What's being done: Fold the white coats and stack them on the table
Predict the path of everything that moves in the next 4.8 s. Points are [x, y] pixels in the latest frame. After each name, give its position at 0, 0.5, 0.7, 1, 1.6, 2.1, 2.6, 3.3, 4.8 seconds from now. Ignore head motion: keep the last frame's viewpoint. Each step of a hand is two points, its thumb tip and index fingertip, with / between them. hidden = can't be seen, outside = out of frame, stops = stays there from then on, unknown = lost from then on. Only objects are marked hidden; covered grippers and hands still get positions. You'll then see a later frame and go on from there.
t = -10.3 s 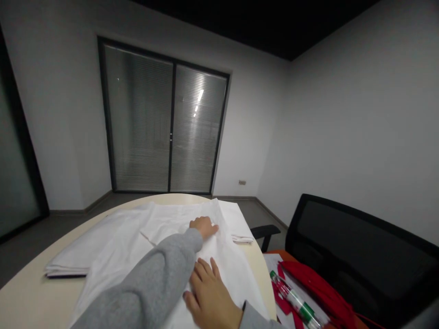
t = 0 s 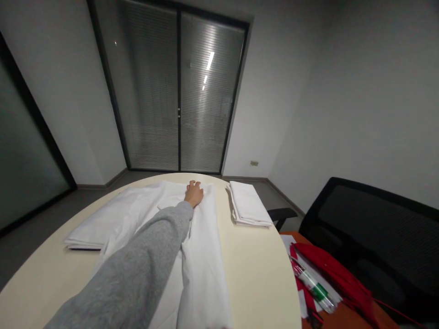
white coat: [180, 260] [192, 246] [187, 247] [174, 252] [182, 255] [205, 247] [195, 265] [175, 284] [205, 254]
left hand: [207, 189]/[204, 183] [217, 203]/[217, 197] [206, 197]/[201, 190] [195, 206]/[189, 203] [195, 199]/[191, 213] [221, 194]/[216, 198] [213, 193]/[212, 186] [136, 248]/[147, 240] [223, 206]/[220, 203]

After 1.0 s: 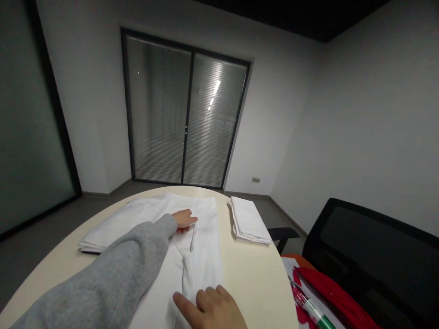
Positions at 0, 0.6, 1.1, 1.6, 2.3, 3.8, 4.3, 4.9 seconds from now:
white coat: [175, 265] [185, 265] [206, 262] [196, 277] [177, 293] [206, 268] [207, 269] [191, 279]
left hand: [198, 218]/[192, 215] [198, 212]/[194, 226] [223, 209]/[217, 212] [216, 206]/[215, 200] [143, 255]/[153, 249] [224, 221]/[222, 218] [224, 221]/[223, 211] [150, 273]/[160, 253]

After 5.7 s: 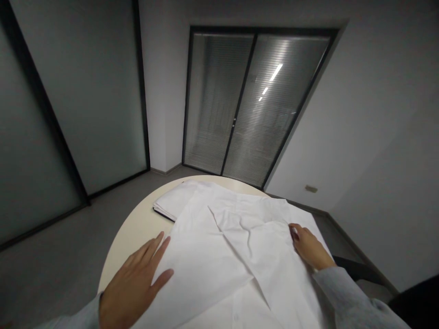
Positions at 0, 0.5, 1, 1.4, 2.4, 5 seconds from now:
white coat: [233, 263] [229, 266] [231, 273] [234, 270] [273, 320] [231, 286]
left hand: [169, 269]/[171, 239] [171, 231]/[171, 219] [191, 220]/[193, 210] [232, 208]/[229, 204] [359, 140]/[351, 127] [251, 225]/[250, 215]
right hand: [295, 234]/[289, 226] [293, 232]/[290, 226] [290, 247]/[290, 233] [259, 313]/[257, 277] outside outside

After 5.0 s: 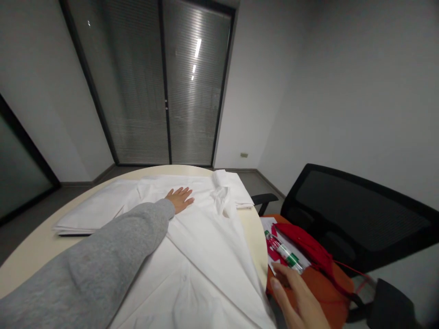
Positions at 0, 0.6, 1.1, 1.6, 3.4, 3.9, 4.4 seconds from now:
white coat: [185, 256] [190, 246] [174, 257] [169, 255] [171, 265] [173, 273] [184, 253]
left hand: [193, 199]/[192, 191] [191, 198]/[191, 193] [85, 259]/[88, 253] [55, 317]/[57, 289] unknown
right hand: [269, 272]/[267, 260] [227, 190]/[233, 193] [223, 191]/[223, 188] unknown

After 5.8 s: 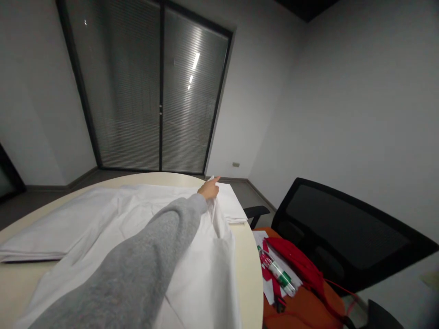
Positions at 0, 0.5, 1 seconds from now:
white coat: [180, 265] [171, 266] [162, 267]

